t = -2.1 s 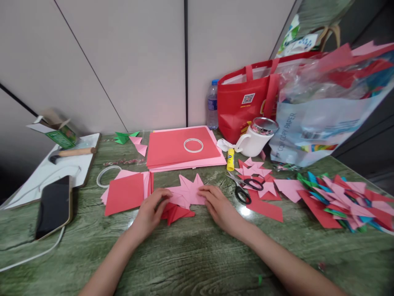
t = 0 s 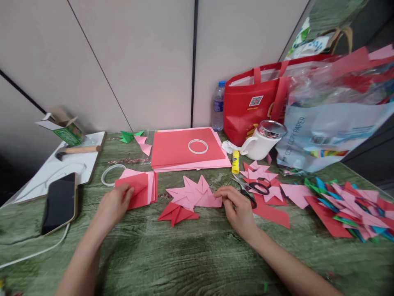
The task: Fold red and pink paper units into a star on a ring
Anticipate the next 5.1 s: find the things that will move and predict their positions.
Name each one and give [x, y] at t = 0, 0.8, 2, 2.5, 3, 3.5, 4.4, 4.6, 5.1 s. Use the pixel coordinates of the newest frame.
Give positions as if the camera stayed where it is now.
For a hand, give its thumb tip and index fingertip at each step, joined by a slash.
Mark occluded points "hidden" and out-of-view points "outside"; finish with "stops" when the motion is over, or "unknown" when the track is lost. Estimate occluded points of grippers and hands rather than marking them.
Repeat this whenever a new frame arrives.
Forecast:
left hand: [134, 188]/[134, 195] [148, 195]/[140, 195] [172, 219]/[179, 221] [172, 219]/[178, 222] [176, 227]/[178, 223] [174, 213]/[176, 221] [176, 231]/[175, 222] [171, 228]/[173, 210] [168, 217]/[166, 210]
right hand: [227, 198]/[215, 199] [224, 195]/[216, 193] [215, 201]/[203, 195] [213, 202]/[201, 200] stops

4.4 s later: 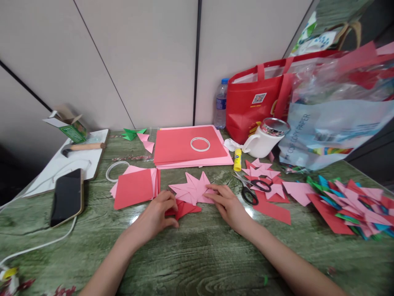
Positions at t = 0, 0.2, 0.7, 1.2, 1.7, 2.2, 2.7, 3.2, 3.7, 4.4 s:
pink folded paper unit: [205, 195] [205, 195] [205, 195] [205, 195] [206, 196] [212, 195] [224, 194] [206, 183] [245, 170] [212, 193]
pink folded paper unit: [186, 192] [186, 192] [186, 192] [186, 192] [186, 192] [186, 192] [186, 192] [186, 192] [204, 188] [186, 195]
red folded paper unit: [182, 209] [181, 209] [179, 208] [180, 208] [179, 208] [179, 207] [217, 213] stops
left hand: [178, 225]/[178, 216] [174, 222]/[175, 205] [170, 212]/[169, 205] [170, 211]/[169, 205] [170, 212]/[169, 203] [172, 213]/[170, 201] [196, 223]/[198, 193] [202, 221]/[204, 200] [213, 194]/[213, 181] [190, 189]/[188, 178]
right hand: [215, 199]/[202, 197] [215, 199]/[203, 197] [215, 199]/[202, 197] [215, 199]/[203, 197] [217, 197]/[205, 196] [210, 203]/[211, 181] [221, 203]/[220, 182] [208, 181]/[211, 181] [248, 159]/[249, 152] [216, 192]/[219, 185]

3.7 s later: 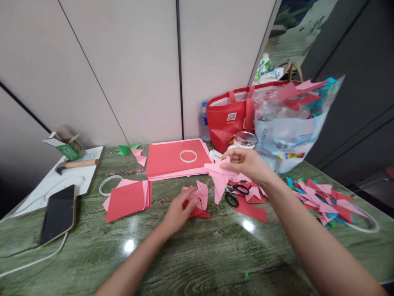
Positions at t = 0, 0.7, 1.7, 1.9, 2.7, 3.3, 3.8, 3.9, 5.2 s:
pink folded paper unit: [220, 175] [196, 198] [195, 204] [196, 205] [195, 211] [194, 214] [194, 215] [194, 215] [196, 211]
pink folded paper unit: [191, 196] [175, 202] [182, 213] [182, 213] [182, 214] [181, 214] [183, 217] [183, 217] [183, 213]
left hand: [198, 199]/[199, 189] [176, 195]/[176, 187] [185, 206]/[188, 204] [186, 207]/[189, 203] [186, 207]/[185, 206] [186, 208]/[184, 209] [190, 212]/[187, 208] [189, 211]/[186, 209] [186, 208]/[184, 205]
right hand: [220, 166]/[222, 161] [199, 197]/[203, 191] [195, 209]/[200, 192] [195, 207]/[197, 199] [193, 213]/[195, 208] [190, 215]/[195, 211] [190, 216]/[200, 213] [189, 217]/[198, 214] [190, 216]/[191, 211]

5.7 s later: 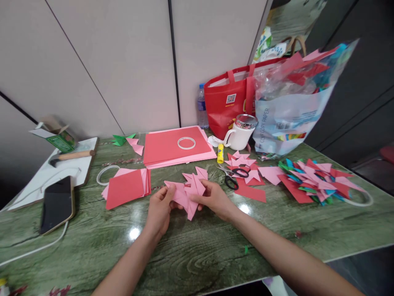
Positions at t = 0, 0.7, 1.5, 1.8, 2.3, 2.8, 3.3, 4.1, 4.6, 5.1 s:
left hand: [177, 185]/[181, 190] [178, 185]/[179, 191] [181, 189]/[175, 177] [181, 189]/[175, 180] [179, 188]/[174, 180] [181, 189]/[177, 181] [181, 190]/[178, 182] [183, 190]/[180, 183] [184, 190]/[180, 183] [181, 189]/[177, 181]
right hand: [189, 197]/[189, 189] [194, 186]/[189, 177] [195, 184]/[190, 188] [196, 183]/[190, 190] [197, 186]/[189, 188] [195, 190]/[194, 188] [197, 192]/[193, 188] [196, 192]/[193, 189] [195, 194]/[194, 190] [195, 193]/[189, 188]

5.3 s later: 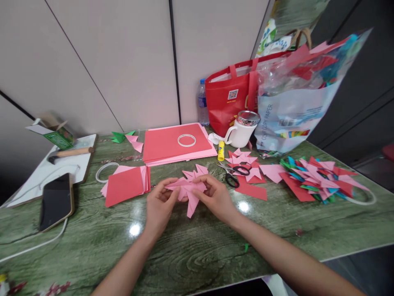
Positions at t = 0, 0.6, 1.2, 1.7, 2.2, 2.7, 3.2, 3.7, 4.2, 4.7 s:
pink folded paper unit: [194, 196] [193, 197] [196, 196] [193, 196] [200, 187] [196, 194] stops
pink folded paper unit: [181, 189] [181, 191] [185, 193] [182, 192] [184, 191] [183, 195] [182, 194] [178, 197] [183, 196] [183, 195]
left hand: [182, 187]/[178, 180] [181, 187]/[180, 184] [185, 190]/[185, 186] [184, 190]/[182, 182] [179, 187]/[177, 187] [181, 190]/[180, 185] [183, 188]/[182, 187] [174, 180]/[179, 184] [181, 186]/[184, 186] [185, 190]/[186, 189]
right hand: [194, 191]/[193, 184] [192, 192]/[193, 185] [193, 192]/[194, 185] [192, 194]/[191, 184] [200, 183]/[199, 177] [197, 191]/[191, 183] stops

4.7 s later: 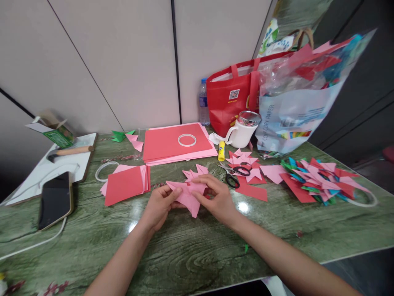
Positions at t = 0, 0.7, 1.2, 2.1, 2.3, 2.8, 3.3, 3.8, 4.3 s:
pink folded paper unit: [183, 195] [182, 192] [183, 198] [182, 199] [184, 197] [184, 194] [184, 196] [185, 201] [183, 203]
left hand: [185, 190]/[186, 189] [184, 188]/[186, 187] [180, 184]/[183, 180] [181, 185]/[180, 176] [179, 184]/[184, 186] [190, 198]/[190, 185] [188, 201]/[186, 187] [182, 187]/[185, 184] [188, 192]/[180, 175]

